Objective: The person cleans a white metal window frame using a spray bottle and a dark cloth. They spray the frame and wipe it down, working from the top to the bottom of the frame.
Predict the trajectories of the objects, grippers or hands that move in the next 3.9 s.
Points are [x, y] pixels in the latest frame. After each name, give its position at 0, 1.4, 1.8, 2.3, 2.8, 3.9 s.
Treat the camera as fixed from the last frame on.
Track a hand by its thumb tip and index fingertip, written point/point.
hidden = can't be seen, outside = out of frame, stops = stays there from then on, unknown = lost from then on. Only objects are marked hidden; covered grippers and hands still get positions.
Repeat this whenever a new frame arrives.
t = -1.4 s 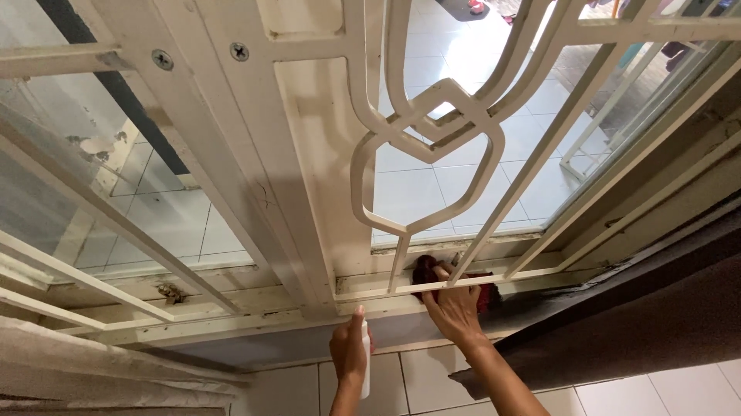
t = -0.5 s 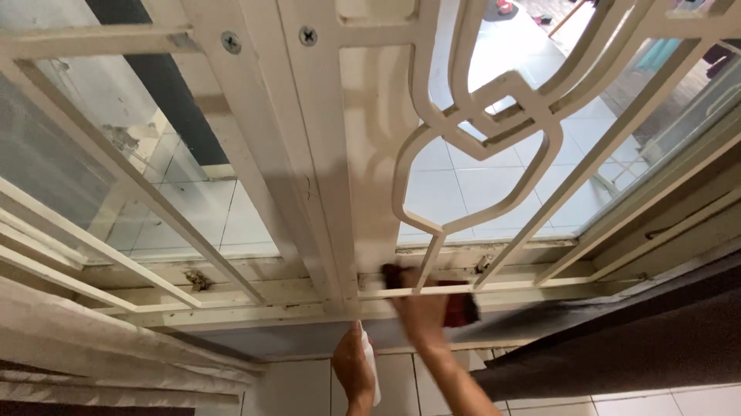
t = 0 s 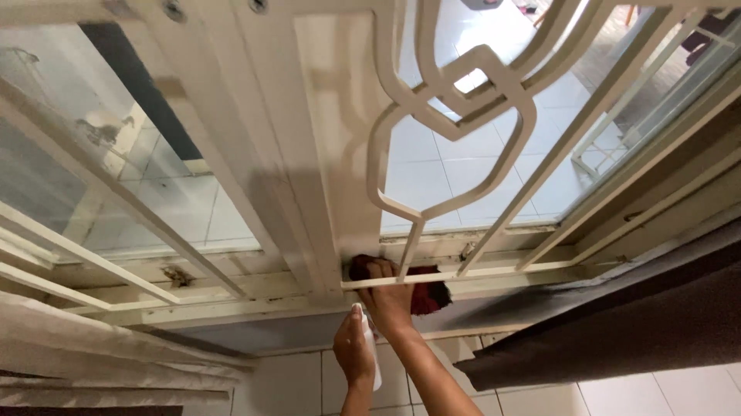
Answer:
white spray bottle: [368, 347] [436, 341] [437, 339] [432, 336] [428, 334] [421, 351]
dark red cloth: [405, 287] [564, 276] [558, 278] [517, 266] [545, 271] [501, 282]
left hand: [353, 309]/[364, 336] [426, 301]/[437, 328] [428, 300]/[439, 322] [423, 298]/[435, 318] [417, 300]/[429, 319] [409, 310]/[425, 332]
right hand: [361, 284]/[369, 267] [533, 270]/[554, 257] [527, 274]/[551, 270] [503, 256]/[508, 256] [523, 256]/[554, 252] [483, 250]/[477, 241]

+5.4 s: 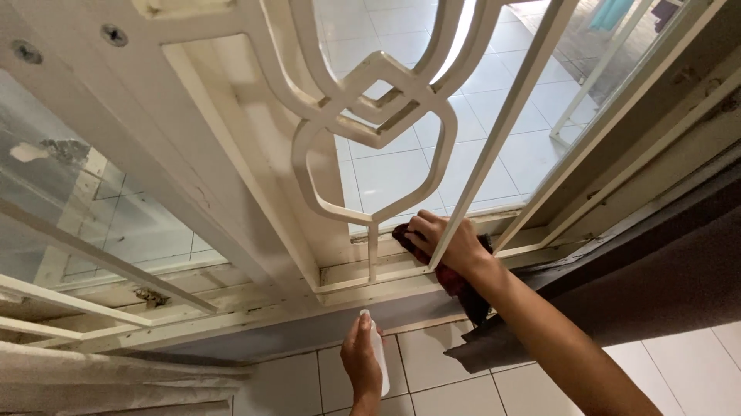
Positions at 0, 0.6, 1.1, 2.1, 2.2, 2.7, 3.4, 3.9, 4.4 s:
white spray bottle: [376, 355] [431, 336] [438, 336] [431, 322] [431, 319] [412, 322] [387, 330] [357, 330] [351, 337]
dark red cloth: [452, 272] [464, 328] [495, 311] [488, 269] [483, 267] [450, 266] [424, 274] [371, 282] [367, 292]
left hand: [363, 316]/[378, 335] [447, 301]/[440, 291] [452, 305]/[454, 302] [441, 293]/[441, 296] [441, 292]/[441, 294] [419, 293]/[420, 296] [392, 296]/[393, 302] [353, 295]/[354, 294] [337, 310]/[345, 318]
right hand: [409, 231]/[418, 229] [460, 296]/[470, 290] [496, 272]/[499, 269] [528, 220]/[519, 223] [512, 221]/[511, 233] [475, 223]/[467, 236] [442, 232]/[443, 246] [378, 241]/[376, 263] [353, 280]/[364, 261]

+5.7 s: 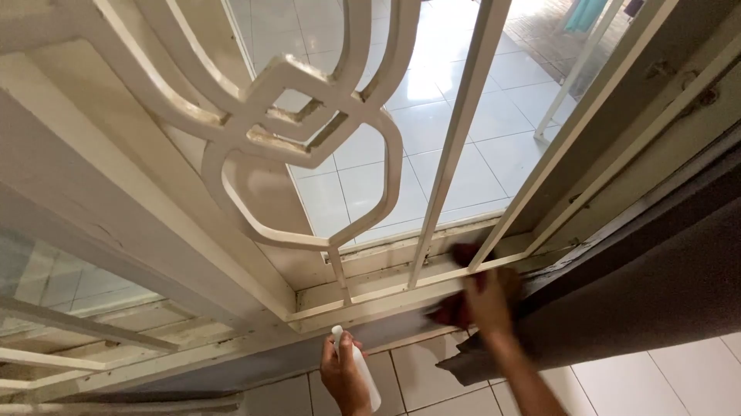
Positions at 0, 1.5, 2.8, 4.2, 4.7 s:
white spray bottle: [360, 371] [577, 349] [547, 289] [558, 302] [549, 309]
dark red cloth: [469, 291] [626, 324] [592, 292] [676, 187] [704, 130]
left hand: [343, 334]/[356, 346] [591, 278]/[595, 344] [553, 248]/[554, 294] [564, 242]/[573, 292] [553, 246]/[565, 298]
right hand: [463, 279]/[489, 265] [661, 283]/[657, 270] [595, 265]/[603, 244] [671, 177]/[677, 182] [701, 78]/[697, 64]

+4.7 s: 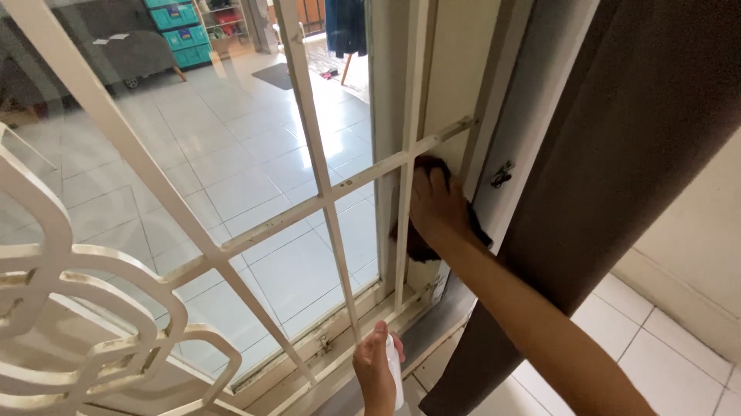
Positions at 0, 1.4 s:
white spray bottle: [394, 369] [364, 391]
dark red cloth: [435, 216] [438, 298]
left hand: [382, 320]/[404, 354] [351, 353]/[371, 385]
right hand: [420, 187]/[415, 179] [433, 316]/[423, 292]

